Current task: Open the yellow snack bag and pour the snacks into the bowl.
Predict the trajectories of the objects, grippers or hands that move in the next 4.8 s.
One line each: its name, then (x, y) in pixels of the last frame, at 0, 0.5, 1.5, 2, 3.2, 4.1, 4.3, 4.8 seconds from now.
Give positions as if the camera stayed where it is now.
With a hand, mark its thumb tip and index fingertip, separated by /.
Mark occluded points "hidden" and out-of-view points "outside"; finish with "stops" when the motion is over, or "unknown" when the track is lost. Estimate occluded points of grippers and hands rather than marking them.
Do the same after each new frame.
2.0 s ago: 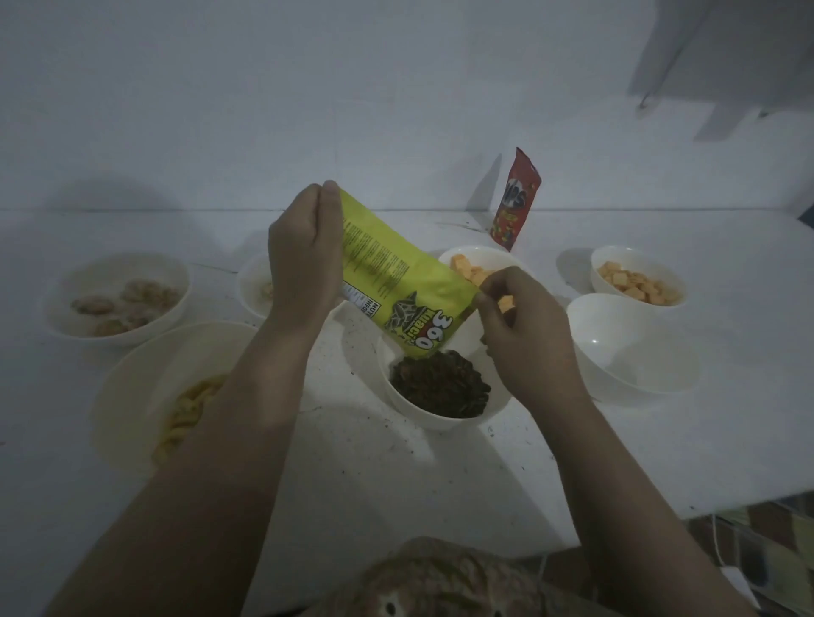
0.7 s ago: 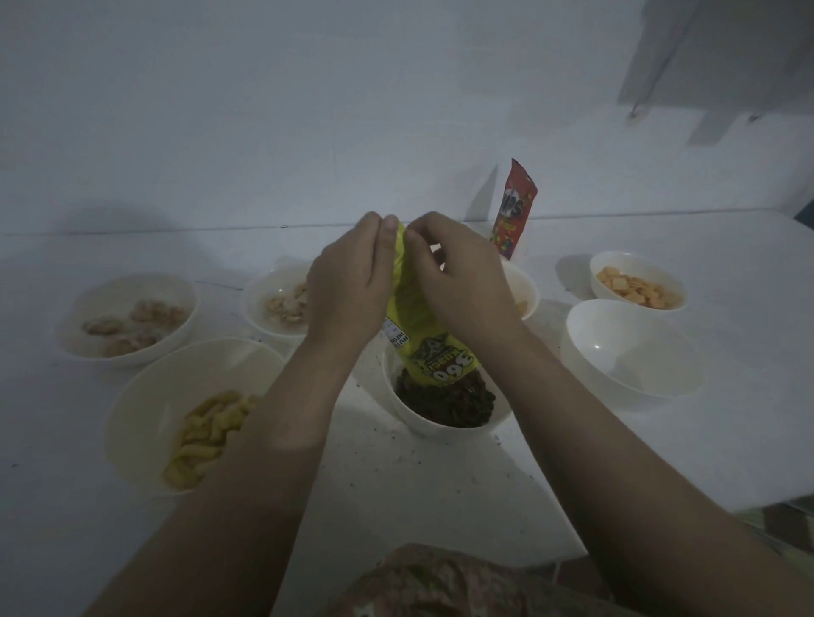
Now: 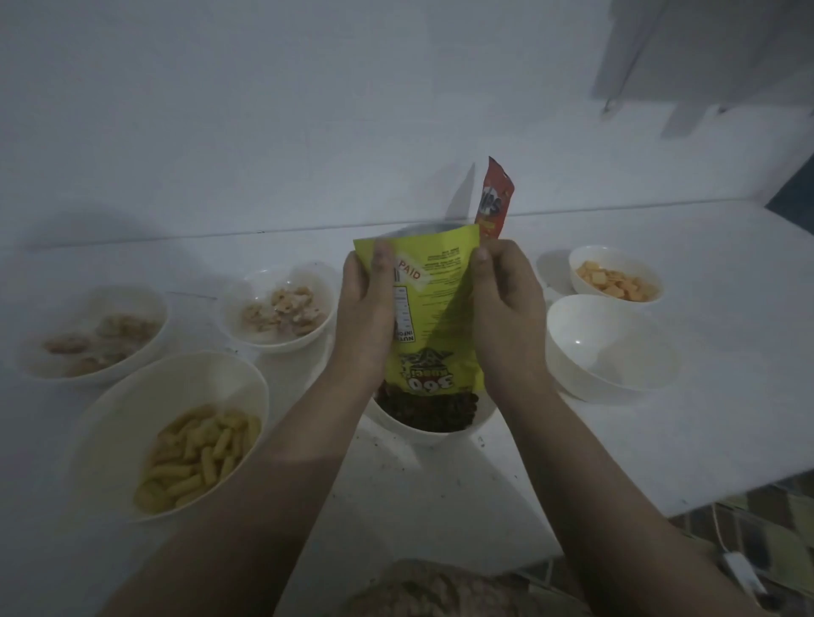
yellow snack bag: (430, 309) (456, 287) (452, 293) (458, 290) outside outside outside outside
left hand: (385, 236)/(397, 252) (422, 213)/(412, 235) (437, 282)/(429, 257) (423, 340)/(431, 308) (736, 301)/(725, 281) outside outside outside
right hand: (483, 250)/(461, 262) (536, 269)/(510, 229) (481, 246)/(473, 248) (495, 238)/(483, 241) outside outside outside outside

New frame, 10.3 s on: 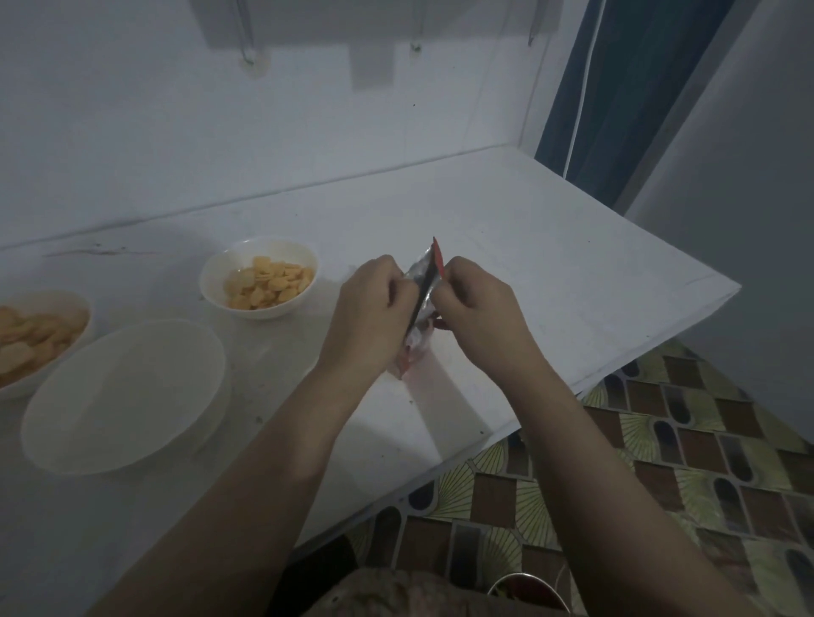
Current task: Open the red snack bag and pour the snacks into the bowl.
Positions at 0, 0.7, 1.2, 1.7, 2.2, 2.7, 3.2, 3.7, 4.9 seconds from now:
red Nips snack bag: (421, 305) (419, 268) (392, 268) (369, 276) (148, 235) outside outside outside outside
left hand: (399, 276)/(394, 297) (367, 267)/(379, 280) (342, 271)/(379, 270) (316, 257)/(351, 254) (100, 193)/(157, 212) outside outside outside outside
right hand: (440, 284)/(451, 303) (464, 259)/(468, 288) (431, 283)/(439, 308) (412, 234)/(416, 276) (153, 187)/(184, 243) outside (21, 282)/(16, 284) (49, 322)/(45, 321) (97, 339)/(100, 335)

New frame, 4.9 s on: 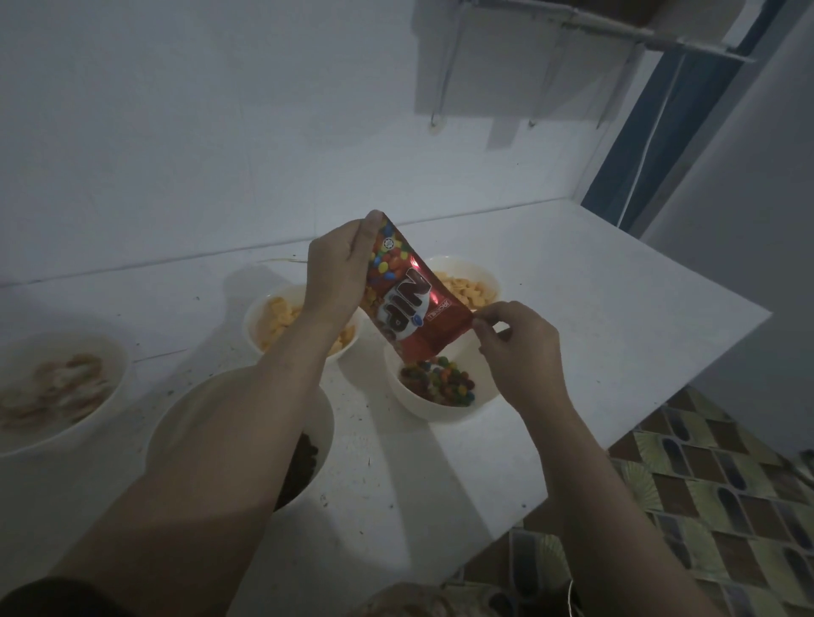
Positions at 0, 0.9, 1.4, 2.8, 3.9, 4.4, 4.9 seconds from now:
red Nips snack bag: (412, 293) (418, 291) (433, 304) (463, 321) (521, 282) outside outside
left hand: (371, 212)/(376, 244) (382, 211)/(385, 234) (418, 231)/(415, 259) (462, 264)/(451, 268) (492, 257)/(492, 246) (764, 477)/(754, 444) (682, 587)/(679, 570)
right hand: (485, 312)/(476, 310) (483, 315)/(476, 315) (452, 263)/(438, 267) (498, 283)/(494, 271) (527, 321)/(529, 307) outside outside

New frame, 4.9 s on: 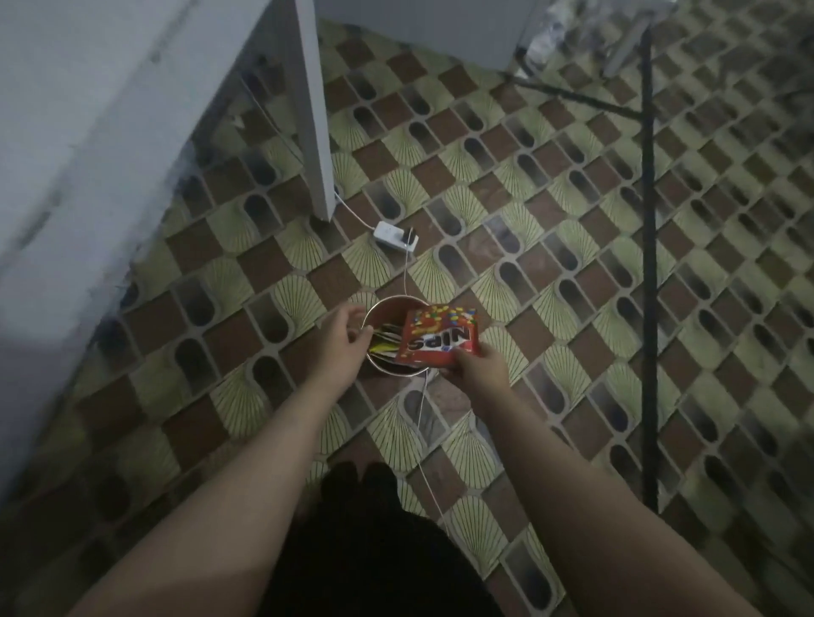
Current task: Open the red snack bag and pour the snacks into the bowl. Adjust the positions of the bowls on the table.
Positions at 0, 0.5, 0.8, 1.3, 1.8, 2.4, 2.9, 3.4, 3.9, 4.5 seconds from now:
red Nips snack bag: (439, 336) (400, 326) (389, 329) hidden hidden hidden hidden hidden hidden hidden
left hand: (367, 325)/(364, 308) (368, 324)/(367, 312) (374, 321)/(372, 306) outside unknown
right hand: (453, 355)/(458, 349) (413, 332)/(417, 331) (413, 319)/(417, 312) (84, 212)/(8, 177) unknown

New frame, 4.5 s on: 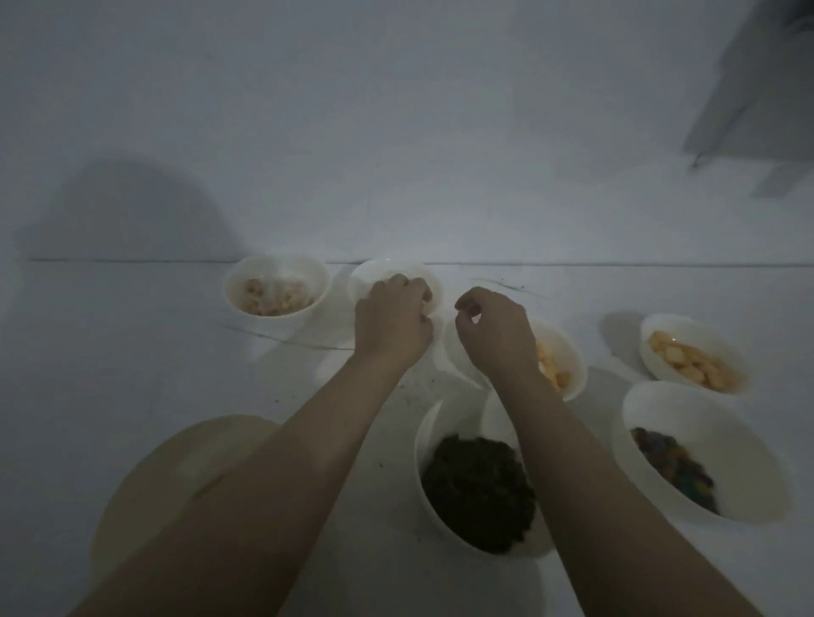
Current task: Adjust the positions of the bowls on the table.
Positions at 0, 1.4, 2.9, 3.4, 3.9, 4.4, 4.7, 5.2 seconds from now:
small white bowl of square orange crackers: (541, 360) (518, 290) (502, 288) stops
small white bowl of little orange crackers: (693, 355) (627, 295) (605, 289) stops
large bowl of yellow puff sticks: (178, 496) (178, 496) (178, 496) (293, 421) (337, 372) (332, 378) stops
large white bowl of dark seeds: (486, 476) (486, 476) (486, 476) (490, 422) (488, 378) (492, 386) (497, 378) (489, 370)
large white bowl for colorful candies: (702, 454) (702, 454) (702, 454) (702, 454) (702, 454) (702, 454) (702, 454) (643, 376)
left hand: (420, 311)/(424, 293) (539, 318)/(541, 303) (404, 447)/(383, 412) (328, 485)/(345, 451) (363, 424)/(378, 391) (449, 436)/(459, 394) (554, 434)/(558, 396) (533, 400)/(533, 383)
right hand: (468, 310)/(460, 303) (631, 318)/(605, 307) (471, 440)/(452, 418) (469, 465)/(440, 441) (492, 419)/(461, 391) (528, 429)/(516, 392) (640, 452)/(652, 414) (624, 401)/(600, 382)

